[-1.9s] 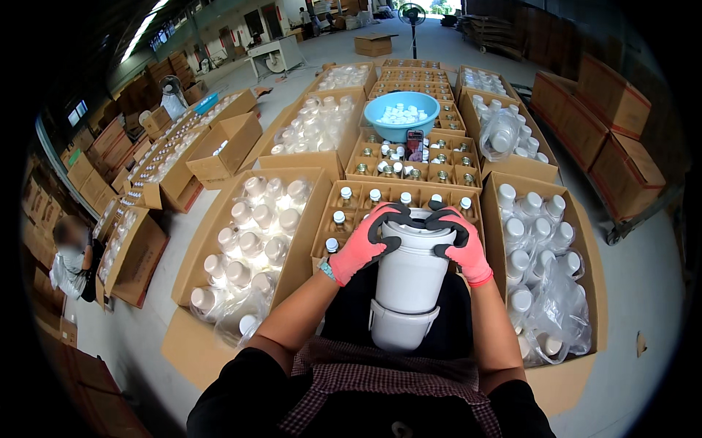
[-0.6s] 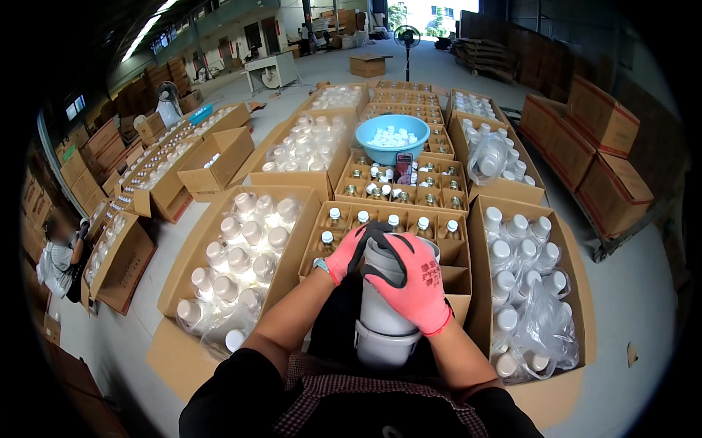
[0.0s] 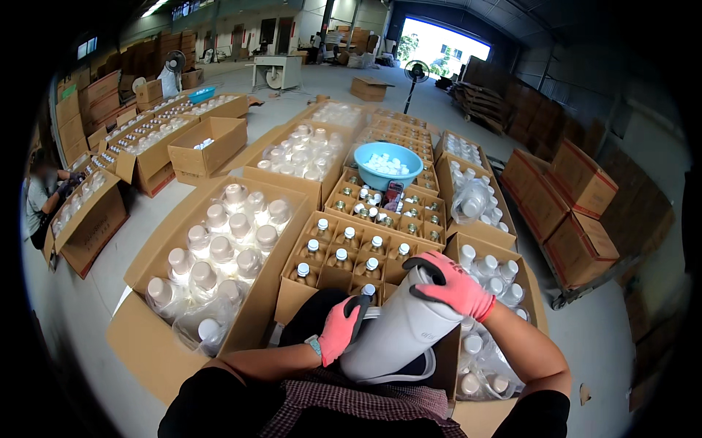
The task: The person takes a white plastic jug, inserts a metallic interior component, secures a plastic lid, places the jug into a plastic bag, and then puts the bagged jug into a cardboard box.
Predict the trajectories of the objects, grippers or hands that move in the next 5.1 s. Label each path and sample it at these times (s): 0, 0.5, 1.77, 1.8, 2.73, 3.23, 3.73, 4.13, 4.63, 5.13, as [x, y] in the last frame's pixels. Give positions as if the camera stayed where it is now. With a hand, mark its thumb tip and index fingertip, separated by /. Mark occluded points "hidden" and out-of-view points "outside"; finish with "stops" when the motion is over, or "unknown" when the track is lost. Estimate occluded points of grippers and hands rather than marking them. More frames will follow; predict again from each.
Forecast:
white plastic jug: [399, 326] [405, 334] [409, 340] [409, 337] [416, 351] [406, 330] [395, 314] [395, 314] [385, 318] [395, 333]
clear plastic bag: [499, 359] [499, 359] [499, 359] [499, 359] [499, 359] [499, 359] [463, 285] [410, 265] [417, 269] [404, 326]
left hand: [363, 311]/[367, 301] [393, 360]/[384, 324] [394, 367]/[393, 326] [394, 368]/[394, 327] [363, 353]/[379, 334] [370, 346]/[376, 323] [373, 273]/[372, 249] [373, 251]/[376, 236] [375, 344]/[385, 334] [321, 360]/[327, 338]
right hand: [417, 292]/[414, 263] [421, 282]/[415, 277] [426, 296]/[427, 279] [424, 295]/[427, 277] [446, 340]/[441, 314] [468, 296]/[484, 281] [468, 284]/[466, 274] [442, 299]/[435, 287] [394, 323]/[394, 313] [424, 366]/[425, 357]

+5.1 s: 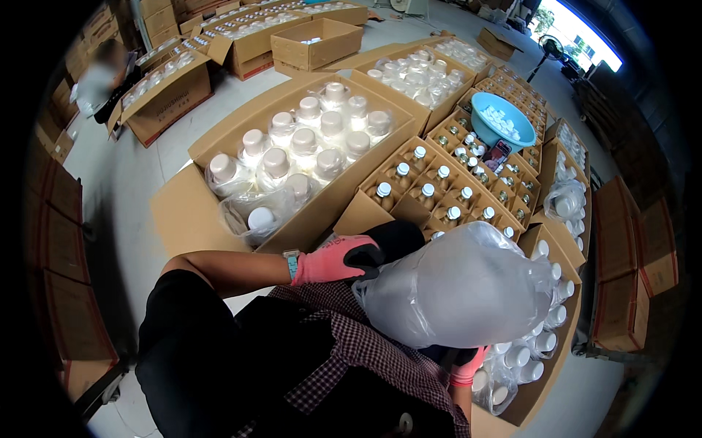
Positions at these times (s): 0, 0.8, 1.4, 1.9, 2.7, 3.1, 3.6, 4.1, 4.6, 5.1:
white plastic jug: [444, 290] [252, 155] [284, 205] [260, 215] [260, 215] hidden hidden hidden hidden hidden
clear plastic bag: [455, 287] [247, 163] [285, 208] [257, 217] [257, 217] hidden hidden hidden hidden hidden
cream plastic jug with beige cap: [227, 175] [227, 175] [227, 175] [217, 180] [439, 270] [421, 302] [387, 233] [398, 245] [449, 267] [464, 289]
clear plastic bag: hidden hidden hidden [219, 187] [472, 293] [448, 319] [621, 349] [524, 288] [537, 280] [537, 280]
round beige plastic lid: hidden hidden hidden hidden [509, 311] [476, 357] [453, 256] [467, 273] [504, 303] [516, 322]
left hand: [363, 290]/[379, 268] [270, 180]/[294, 170] [287, 187]/[287, 182] [250, 191]/[249, 177] [413, 206]/[408, 205] [331, 222]/[346, 239] [292, 176]/[312, 185] [313, 188]/[332, 202] [357, 258]/[396, 219] [408, 271]/[426, 225]
right hand: [453, 337]/[458, 328] [314, 164]/[327, 136] [300, 203]/[298, 185] [355, 240]/[361, 223] [482, 325]/[507, 285] [464, 353]/[479, 345] [562, 329]/[575, 321] [463, 325]/[482, 298] [513, 296]/[511, 290] [521, 330]/[518, 316]

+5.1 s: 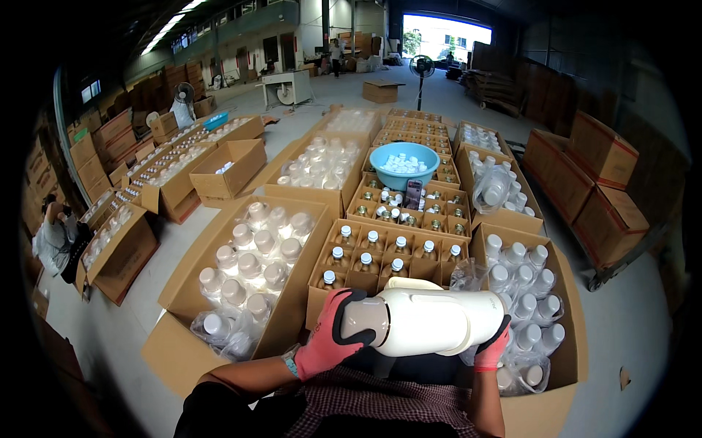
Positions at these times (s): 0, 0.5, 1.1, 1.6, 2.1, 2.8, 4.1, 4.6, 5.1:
cream plastic jug with beige cap: [426, 322] [411, 328] [410, 321] [398, 326] [404, 320] [404, 320] [399, 328] [403, 320] [403, 320]
round beige plastic lid: [499, 318] [427, 284] [423, 278] [407, 289] [375, 224] [359, 245] [309, 246] [345, 291] [337, 273]
shiny metallic flask liner: [396, 270] [396, 270] [396, 270] [396, 270] [396, 270] [396, 270] [386, 225] [401, 279] [398, 288]
left hand: [362, 331]/[355, 292] [394, 361]/[388, 309] [416, 312]/[421, 287] [382, 271]/[399, 265] [374, 233]/[370, 219] [359, 259]/[352, 248] [333, 224]/[358, 207] [354, 266]/[369, 261] [337, 257]/[354, 245]
right hand: [506, 320]/[498, 312] [423, 309]/[432, 286] [429, 268]/[415, 269] [430, 310]/[429, 284] [387, 245]/[401, 219] [367, 257]/[381, 241] [423, 309]/[444, 263] [422, 265]/[410, 255] [393, 281]/[413, 275]

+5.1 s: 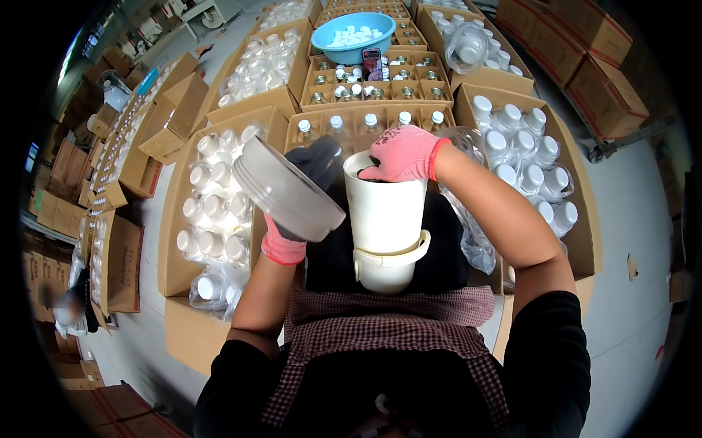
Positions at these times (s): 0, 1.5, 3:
cream plastic jug with beige cap: [387, 224] [380, 217] [384, 269]
round beige plastic lid: [287, 192] [377, 157] [385, 244]
left hand: [279, 172]/[299, 149] [352, 153]/[365, 141] [348, 257]/[368, 221]
right hand: [362, 177]/[389, 162] [388, 155]/[388, 144] [396, 278]/[344, 231]

